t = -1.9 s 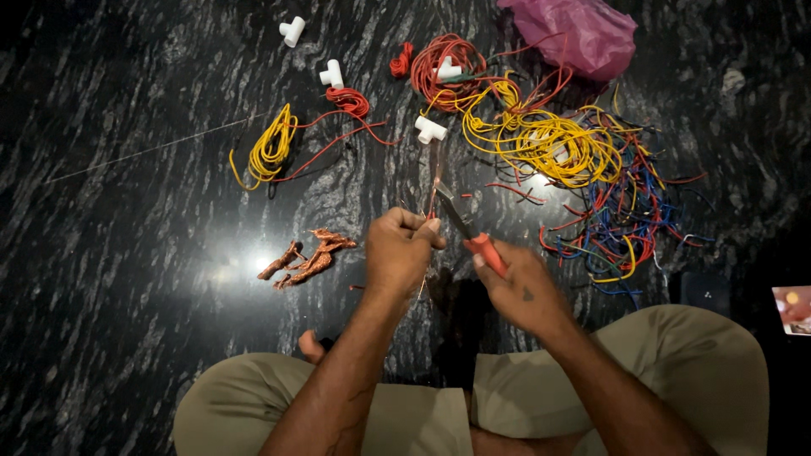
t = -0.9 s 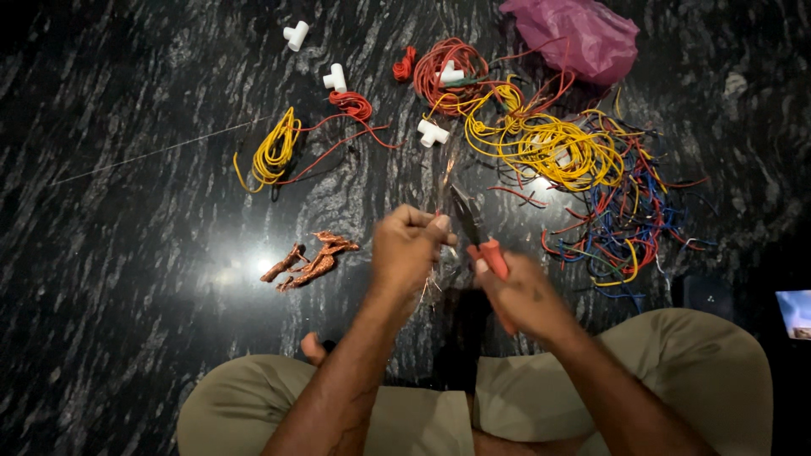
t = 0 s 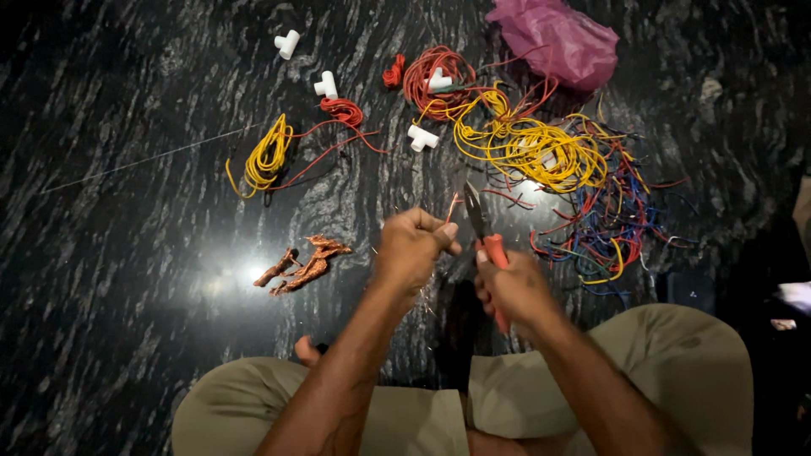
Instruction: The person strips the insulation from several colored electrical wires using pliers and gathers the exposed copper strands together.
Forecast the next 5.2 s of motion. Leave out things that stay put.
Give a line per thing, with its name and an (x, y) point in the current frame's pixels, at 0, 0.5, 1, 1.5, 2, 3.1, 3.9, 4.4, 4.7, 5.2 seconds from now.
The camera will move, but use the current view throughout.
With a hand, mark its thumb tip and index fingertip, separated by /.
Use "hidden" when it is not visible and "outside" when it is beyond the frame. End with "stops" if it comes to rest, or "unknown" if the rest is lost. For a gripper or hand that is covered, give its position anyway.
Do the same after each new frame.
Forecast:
red-handled pliers: (488, 244) (614, 198) (477, 251) (465, 264) (473, 242) (471, 239) (475, 242) (491, 238) (608, 198) (475, 260)
partly stripped red wire with copper strands: (445, 224) (408, 228) (364, 199) (391, 207) (417, 217) (422, 219) (425, 220) (436, 230) (409, 230) (384, 206)
left hand: (453, 226)/(447, 231) (406, 214)/(403, 222) (364, 186)/(358, 193) (391, 195)/(387, 202) (420, 214)/(414, 221) (429, 217)/(423, 223) (431, 217)/(424, 224) (443, 230)/(436, 240) (409, 220)/(406, 227) (385, 196)/(382, 203)
right hand: (478, 254)/(478, 273) (596, 202)/(592, 205) (477, 270)/(484, 264) (471, 286)/(478, 282) (470, 258)/(464, 255) (467, 259)/(463, 247) (475, 261)/(468, 251) (492, 253)/(492, 254) (593, 205)/(587, 202) (490, 279)/(490, 273)

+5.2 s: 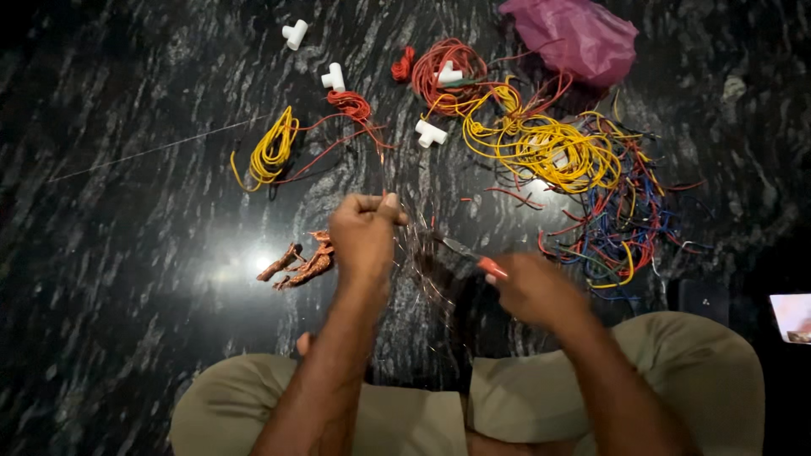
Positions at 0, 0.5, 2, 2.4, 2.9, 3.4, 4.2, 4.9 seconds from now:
red-handled pliers: (482, 262) (479, 271) (484, 242) (484, 250) (483, 254) (480, 261) (488, 258) (478, 257)
partly stripped red wire with copper strands: (390, 206) (400, 207) (435, 218) (441, 220) (443, 224) stops
left hand: (392, 197)/(388, 203) (401, 197)/(397, 206) (442, 220)/(437, 224) (447, 221)/(442, 229) stops
right hand: (496, 282)/(497, 276) (505, 288)/(504, 281) (479, 264)/(476, 247) (476, 270)/(472, 264) (472, 268)/(473, 277) (465, 270)/(466, 280) (477, 265)/(466, 270) (469, 271)/(466, 277)

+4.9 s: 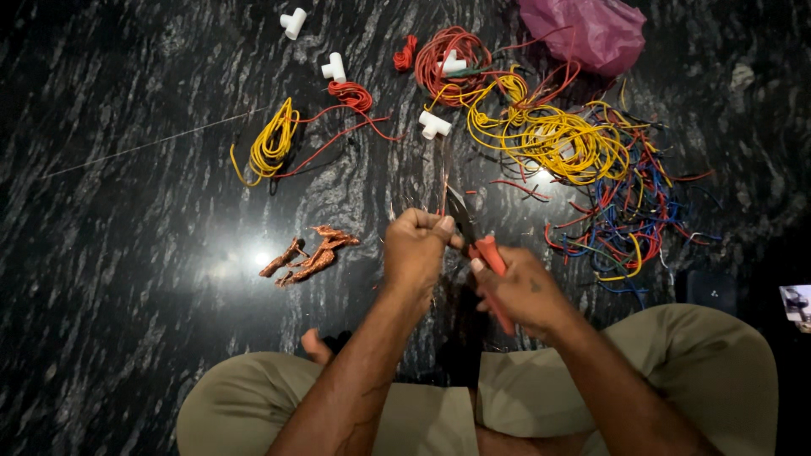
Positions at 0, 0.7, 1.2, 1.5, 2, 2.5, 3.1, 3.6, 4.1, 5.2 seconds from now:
red-handled pliers: (480, 250) (525, 224) (552, 233) (467, 268) (486, 245) (483, 237) (544, 217) (491, 255) (465, 273) (488, 240)
partly stripped red wire with copper strands: (442, 219) (458, 222) (359, 185) (373, 194) (432, 207) (434, 211) (453, 239) (396, 203) (409, 205) (423, 203)
left hand: (450, 217)/(447, 223) (468, 219)/(464, 227) (358, 175)/(356, 179) (371, 182)/(369, 188) (435, 205)/(431, 210) (440, 207)/(435, 214) (457, 231)/(452, 241) (396, 193)/(393, 201) (409, 197)/(405, 204) (425, 198)/(422, 202)
right hand: (472, 263)/(468, 270) (513, 229)/(508, 229) (545, 252)/(542, 256) (478, 289)/(484, 285) (481, 259)/(479, 255) (476, 258)/(472, 253) (535, 208)/(531, 210) (500, 287)/(487, 271) (476, 293)/(478, 284) (474, 261)/(459, 250)

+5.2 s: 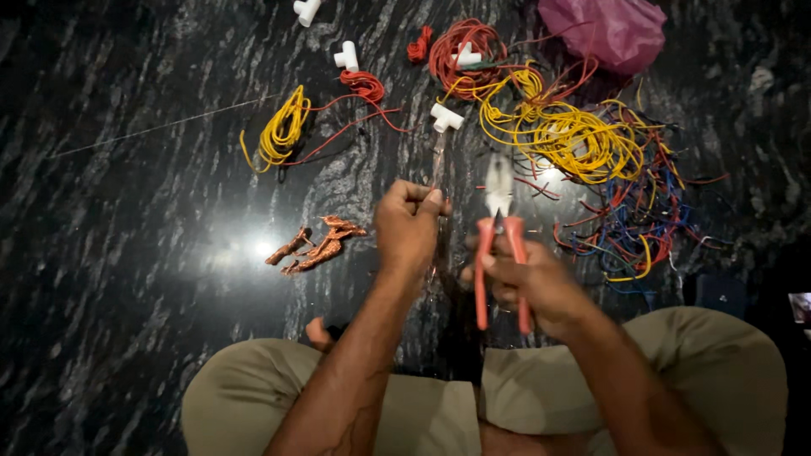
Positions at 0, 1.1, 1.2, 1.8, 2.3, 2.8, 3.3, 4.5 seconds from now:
red-handled pliers: (501, 237) (478, 233) (480, 234) (479, 236) (481, 236) (490, 242) (554, 213) (472, 265)
partly stripped red wire with copper strands: (436, 198) (442, 205) (442, 206) (440, 208) (443, 208) (449, 212) (480, 263) (408, 195)
left hand: (438, 192)/(434, 196) (448, 198)/(447, 204) (450, 205)/(447, 212) (448, 206)/(446, 214) (448, 205)/(448, 216) (452, 209)/(451, 217) (489, 256)/(486, 258) (407, 179)/(403, 185)
right hand: (486, 257)/(470, 246) (485, 262)/(484, 251) (486, 260)/(491, 253) (486, 258)/(486, 250) (490, 265)/(487, 255) (482, 257)/(481, 271) (539, 217)/(535, 241) (479, 289)/(474, 264)

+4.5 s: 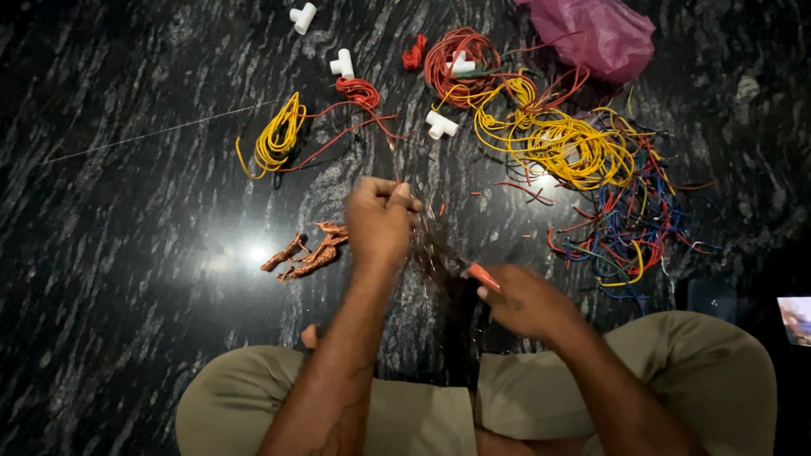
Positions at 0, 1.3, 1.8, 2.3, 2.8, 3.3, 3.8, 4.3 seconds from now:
red-handled pliers: (470, 269) (487, 236) (608, 198) (480, 261) (477, 258) (487, 238) (486, 234) (490, 240)
partly stripped red wire with copper strands: (407, 199) (448, 215) (453, 250) (399, 198) (412, 200) (437, 208) (442, 211) (452, 217)
left hand: (406, 183)/(403, 188) (452, 212)/(450, 219) (465, 238)/(462, 246) (398, 184)/(397, 188) (413, 187)/(411, 193) (439, 204)/(436, 207) (447, 208)/(445, 216) (460, 210)/(454, 221)
right hand: (477, 292)/(473, 268) (487, 262)/(478, 242) (575, 206)/(578, 193) (493, 288)/(484, 268) (492, 283)/(486, 272) (487, 269)/(484, 254) (490, 259)/(493, 251) (492, 269)/(486, 252)

